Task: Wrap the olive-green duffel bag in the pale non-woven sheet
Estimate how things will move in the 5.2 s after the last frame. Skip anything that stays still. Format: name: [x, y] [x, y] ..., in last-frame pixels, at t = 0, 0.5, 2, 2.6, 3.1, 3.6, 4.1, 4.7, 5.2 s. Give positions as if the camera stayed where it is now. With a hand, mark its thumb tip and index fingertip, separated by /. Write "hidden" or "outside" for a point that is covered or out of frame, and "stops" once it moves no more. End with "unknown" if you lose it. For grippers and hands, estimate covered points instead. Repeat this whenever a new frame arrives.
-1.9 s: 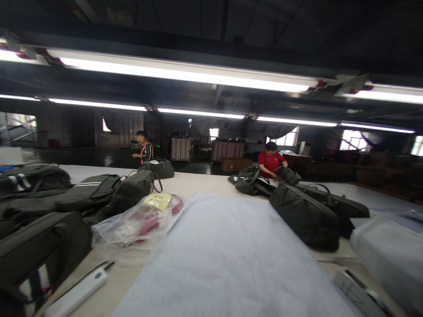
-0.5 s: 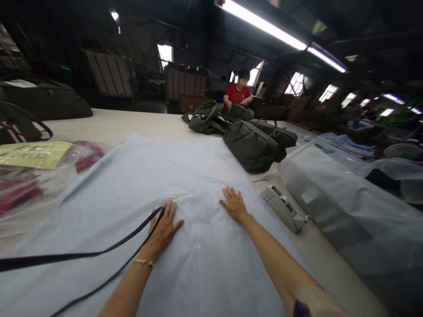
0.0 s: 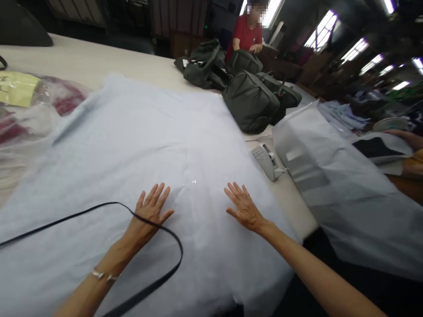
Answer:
pale non-woven sheet: [165, 189] [155, 204] [151, 204] [159, 188] [174, 163] [174, 163] [174, 163] [155, 206] [156, 201]
left hand: [172, 208]/[170, 189] [165, 284]/[178, 266] [187, 313]/[194, 304] [192, 275]/[198, 275] unknown
right hand: [226, 208]/[225, 188] [210, 274]/[211, 246] [205, 281]/[200, 264] [221, 281]/[216, 262] [287, 166]/[284, 165] [281, 162]/[280, 164] [288, 179]/[289, 181] [216, 298]/[211, 279] [201, 282]/[204, 275]

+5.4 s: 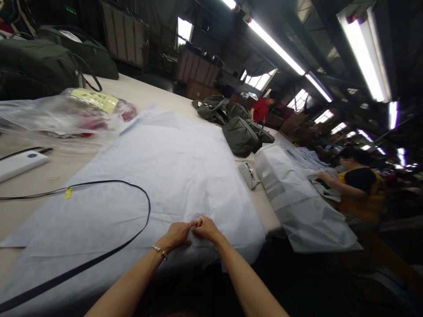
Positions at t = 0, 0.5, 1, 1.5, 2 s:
left hand: [187, 242]/[197, 224] [193, 221]/[192, 222] stops

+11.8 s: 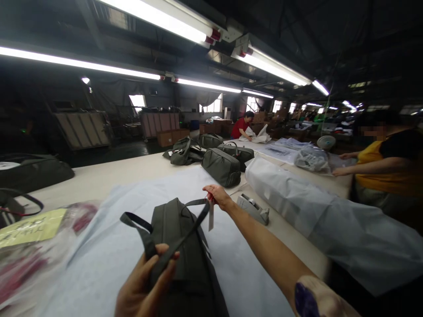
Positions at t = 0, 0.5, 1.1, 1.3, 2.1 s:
olive-green duffel bag: [182, 260] [166, 260] outside outside outside
paper hang tag: [211, 216] [216, 247] outside outside outside
left hand: [171, 257]/[167, 253] [154, 225]/[154, 234] [93, 250]/[157, 234] [80, 253]/[151, 235] outside/[137, 308]
right hand: [203, 187]/[203, 190] [202, 194]/[192, 201] [154, 250]/[128, 218] [119, 291]/[83, 250] [154, 306]/[164, 285]

